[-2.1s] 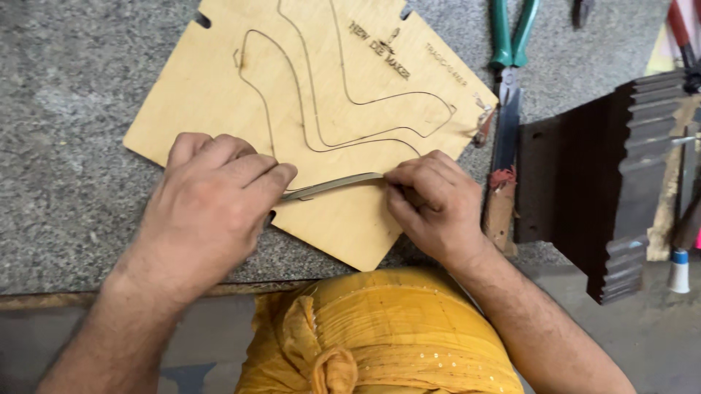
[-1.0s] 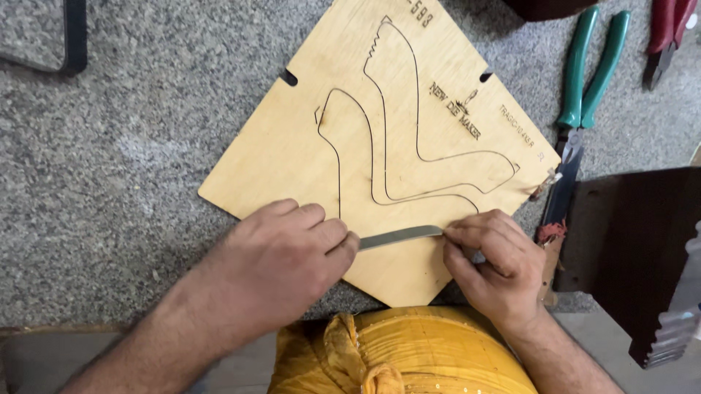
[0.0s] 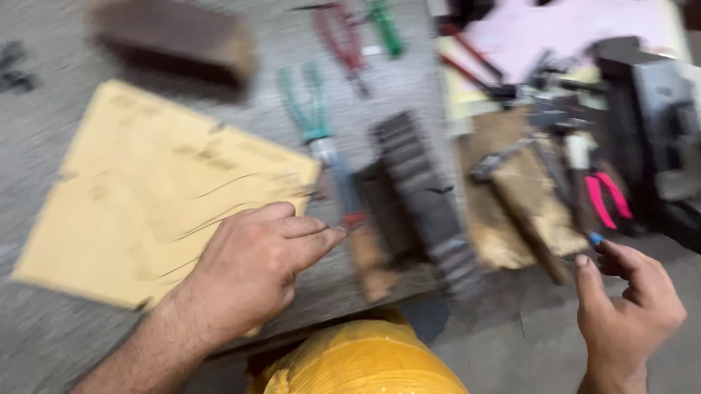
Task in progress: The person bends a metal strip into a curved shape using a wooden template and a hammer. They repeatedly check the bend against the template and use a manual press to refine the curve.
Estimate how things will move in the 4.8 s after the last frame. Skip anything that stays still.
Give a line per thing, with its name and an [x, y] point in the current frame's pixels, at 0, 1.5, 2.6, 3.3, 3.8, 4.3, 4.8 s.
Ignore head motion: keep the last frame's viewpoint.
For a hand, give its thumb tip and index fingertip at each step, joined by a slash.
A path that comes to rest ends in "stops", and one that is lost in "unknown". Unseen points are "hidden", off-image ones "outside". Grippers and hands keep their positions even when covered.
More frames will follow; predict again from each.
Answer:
bent metal strip: [318, 227] [589, 124] [594, 121] [634, 111] [662, 161] [219, 282] [188, 258]
metal press lever handle: hidden [686, 372] outside [653, 358] outside hidden hidden
left hand: [294, 262]/[336, 233] [563, 122]/[582, 120] [571, 127]/[584, 124] [610, 115]/[627, 113] [612, 161]/[620, 160] [181, 285]/[207, 276] [217, 242]/[229, 230]
right hand: [580, 261]/[601, 252] [679, 366]/[686, 371] outside [655, 371]/[659, 372] outside [451, 330]/[458, 317] [325, 278]/[325, 262]

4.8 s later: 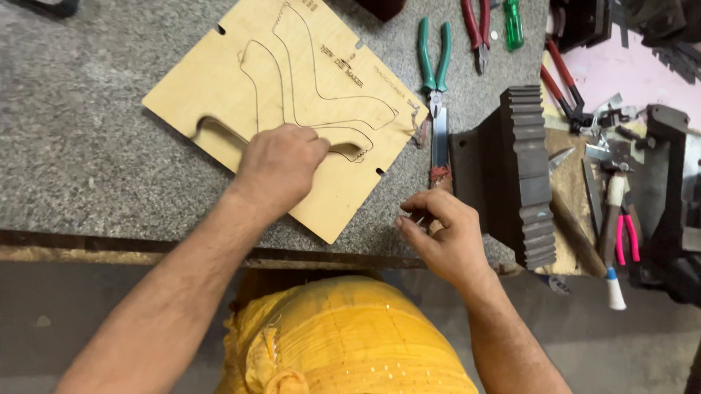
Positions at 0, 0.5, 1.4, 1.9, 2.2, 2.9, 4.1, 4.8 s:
bent metal strip: [274, 156] [275, 155] [280, 151] [280, 158] [282, 160] [291, 168] [642, 184] [623, 179]
metal press lever handle: hidden hidden hidden hidden hidden hidden [613, 374] outside
left hand: [308, 151]/[318, 147] [299, 158]/[314, 151] [283, 154]/[303, 134] [244, 120]/[246, 120] [244, 127]/[242, 128] [271, 165]/[253, 146] [631, 182]/[629, 183] [610, 174]/[615, 177]
right hand: [398, 218]/[406, 202] [389, 193]/[395, 180] [349, 158]/[351, 148] [353, 158]/[356, 151] [353, 156]/[357, 151] [372, 169]/[374, 164] [601, 362]/[609, 386] [612, 393]/outside

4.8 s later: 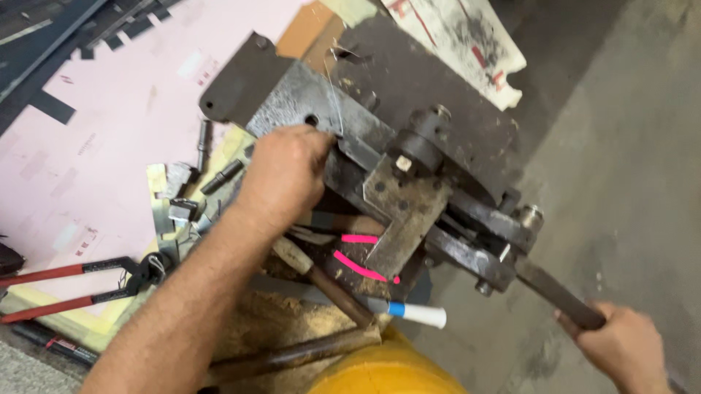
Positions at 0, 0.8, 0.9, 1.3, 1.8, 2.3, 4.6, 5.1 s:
bent metal strip: [340, 134] [344, 137] [350, 142] [339, 121] [360, 132] [328, 337] outside outside
metal press lever handle: [587, 316] [573, 302] [573, 313] [587, 320] [570, 327] [577, 330] hidden hidden
left hand: [311, 164]/[325, 149] [315, 153]/[334, 144] [321, 156]/[335, 147] [325, 147]/[339, 137] [332, 143]/[349, 139] [329, 378]/[317, 336] unknown
right hand: [566, 320]/[591, 326] [546, 311]/[561, 314] [550, 314]/[565, 317] [566, 324]/[597, 340] [549, 330]/[569, 339] [509, 329]/[546, 303] outside outside

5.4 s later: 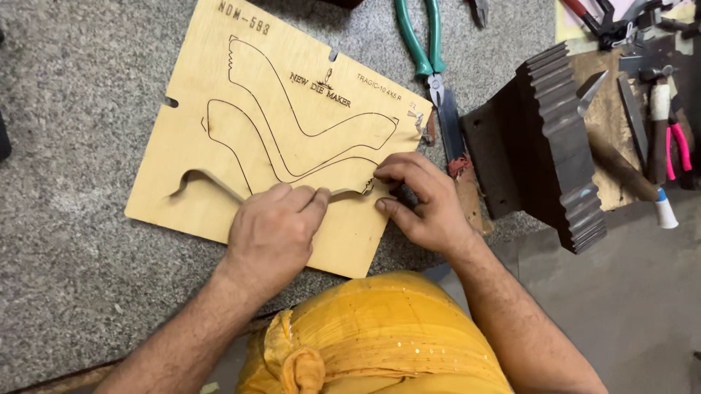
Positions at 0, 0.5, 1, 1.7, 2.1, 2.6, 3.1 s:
bent metal strip: [279, 205] [275, 210] [270, 220] [275, 221] [272, 219] [271, 217] [293, 220]
left hand: [310, 217]/[322, 192] [312, 219]/[322, 192] [243, 207]/[237, 166] [228, 203]/[234, 203] [230, 195]/[234, 200] [237, 217]/[224, 224] [255, 228]/[266, 224]
right hand: [378, 202]/[379, 173] [366, 203]/[362, 179] [354, 196]/[350, 187] [349, 194]/[349, 189] [350, 191]/[352, 189] [350, 194]/[350, 189] [376, 187]/[373, 172]

